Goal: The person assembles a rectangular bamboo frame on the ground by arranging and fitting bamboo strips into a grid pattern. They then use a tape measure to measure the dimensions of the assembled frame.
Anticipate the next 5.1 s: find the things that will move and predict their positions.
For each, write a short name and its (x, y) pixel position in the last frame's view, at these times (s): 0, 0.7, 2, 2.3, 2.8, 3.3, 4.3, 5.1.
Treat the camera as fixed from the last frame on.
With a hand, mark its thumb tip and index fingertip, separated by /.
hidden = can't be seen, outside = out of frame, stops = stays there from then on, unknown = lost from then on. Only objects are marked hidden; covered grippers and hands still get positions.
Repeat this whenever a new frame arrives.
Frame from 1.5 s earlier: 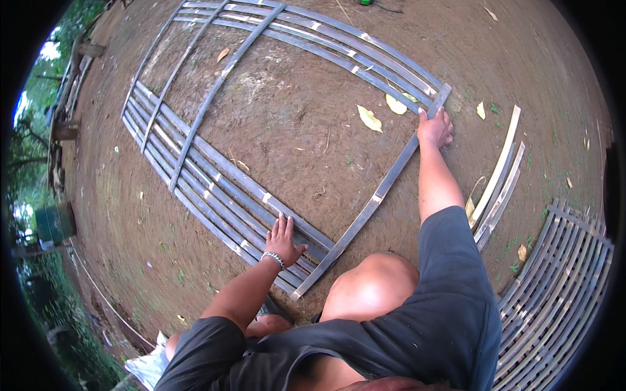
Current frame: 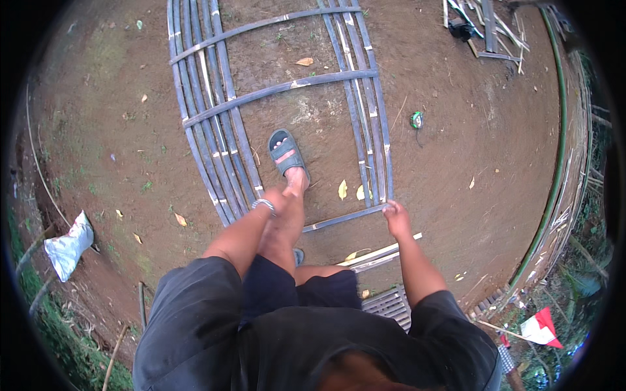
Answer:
green tape measure: (417, 120) (416, 119) (309, 98) (390, 59) (390, 67) (392, 69) (390, 69) (392, 60)
left hand: (296, 194)/(284, 187) (307, 143)/(297, 142) (269, 115)/(268, 117) (250, 103)/(249, 105) (280, 92)/(258, 101) (302, 89)/(285, 79) unknown
right hand: (384, 210)/(389, 202) (407, 125)/(425, 119) (317, 108)/(303, 97) (413, 74)/(402, 65) (396, 70)/(385, 63) (397, 72)/(387, 65) (395, 73)/(385, 67) (397, 64)/(388, 57)

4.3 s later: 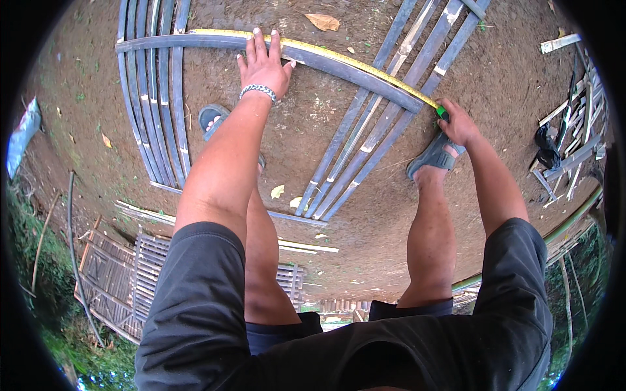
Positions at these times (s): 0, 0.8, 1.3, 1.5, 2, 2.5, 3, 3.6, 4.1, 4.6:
green tape measure: (442, 112) (455, 106) (481, 58) (480, 53) (482, 52) (486, 49) (491, 42) (490, 44) (490, 46) (413, 150)
right hand: (443, 122)/(439, 102) (456, 115)/(454, 95) (480, 65)/(479, 45) (481, 60)/(478, 40) (482, 59)/(480, 39) (486, 56)/(483, 36) (491, 50)/(487, 30) (490, 51)/(487, 31) (491, 54)/(487, 34) (409, 162)/(412, 141)

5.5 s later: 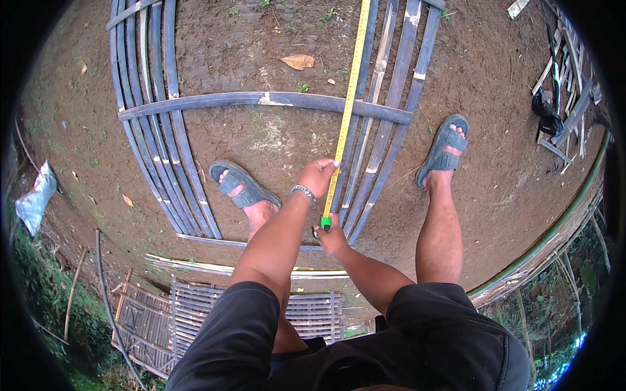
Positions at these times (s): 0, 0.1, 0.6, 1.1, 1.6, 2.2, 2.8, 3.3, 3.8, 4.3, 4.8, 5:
green tape measure: (326, 224) (327, 221) (325, 213) (327, 212) (342, 246) (477, 227) (470, 318) (457, 361) (471, 324) (467, 320) (458, 324) hidden
left hand: (338, 163)/(339, 170) (339, 159)/(339, 167) (334, 152)/(331, 156) (335, 150)/(332, 153) (291, 186)/(295, 186) (438, 198)/(438, 192) (507, 328)/(494, 306) (435, 380)/(429, 352) (459, 326)/(463, 324) (460, 320)/(461, 314) (455, 325)/(453, 319) (459, 310)/(457, 305)
right hand: (316, 226)/(328, 214) (318, 225)/(329, 214) (315, 219)/(326, 207) (318, 216)/(329, 203) (335, 252)/(339, 230) (476, 279)/(491, 202) (590, 217)/(595, 188) (459, 367)/(449, 354) (484, 340)/(460, 339) (554, 285)/(558, 268) (524, 309)/(531, 290) (552, 266)/(553, 255)

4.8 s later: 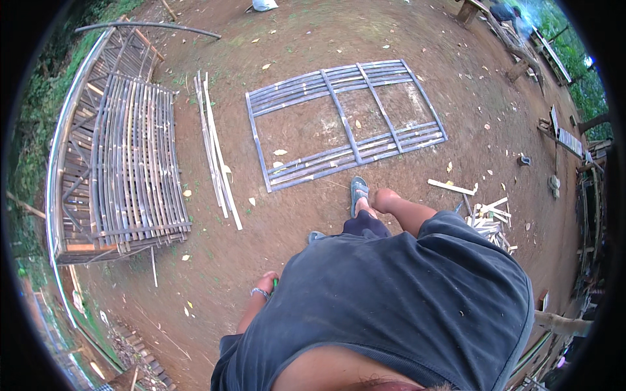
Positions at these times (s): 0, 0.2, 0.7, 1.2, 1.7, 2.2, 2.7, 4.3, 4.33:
green tape measure: (275, 283) hidden hidden hidden hidden hidden (277, 286) (306, 295) (306, 296)
left hand: (277, 275)/(277, 272) (276, 292)/(277, 289) (275, 271)/(278, 269) (277, 287)/(279, 286) (283, 278)/(285, 280) (283, 285)/(286, 284) (278, 280)/(281, 282) (306, 287)/(304, 290) (306, 287)/(304, 291)
right hand: (372, 206)/(378, 202) (393, 215)/(394, 208) (370, 210)/(366, 206) (379, 211)/(383, 206) (371, 209)/(373, 208) (375, 212)/(378, 208) (370, 210)/(373, 207) (328, 183)/(332, 178) (329, 183)/(333, 178)

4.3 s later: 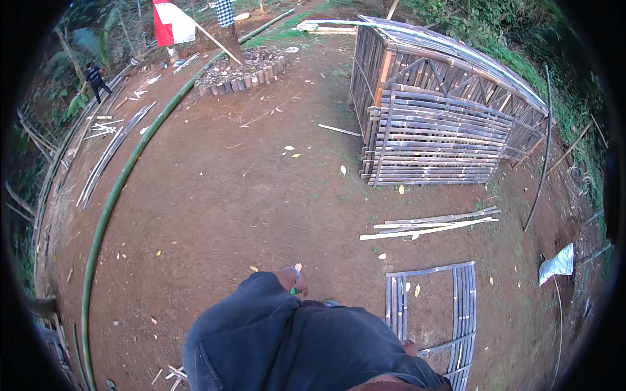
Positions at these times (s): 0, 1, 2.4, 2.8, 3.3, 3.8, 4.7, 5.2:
green tape measure: (292, 290) (285, 286) (342, 260) (461, 223) (474, 169) (417, 138) (381, 136) (385, 145)
left hand: (302, 295)/(297, 289) (298, 291)/(297, 288) (352, 272)/(347, 268) (474, 222)/(470, 223) (489, 160)/(481, 160) (430, 125)/(423, 128) (393, 124)/(385, 125) (399, 135)/(392, 136)
right hand: (396, 344)/(397, 347) (373, 364)/(376, 365) (346, 368)/(345, 369) (421, 335)/(416, 316) (449, 344)/(438, 311) (420, 303)/(395, 273) (401, 261)/(368, 234) (404, 266)/(365, 242)

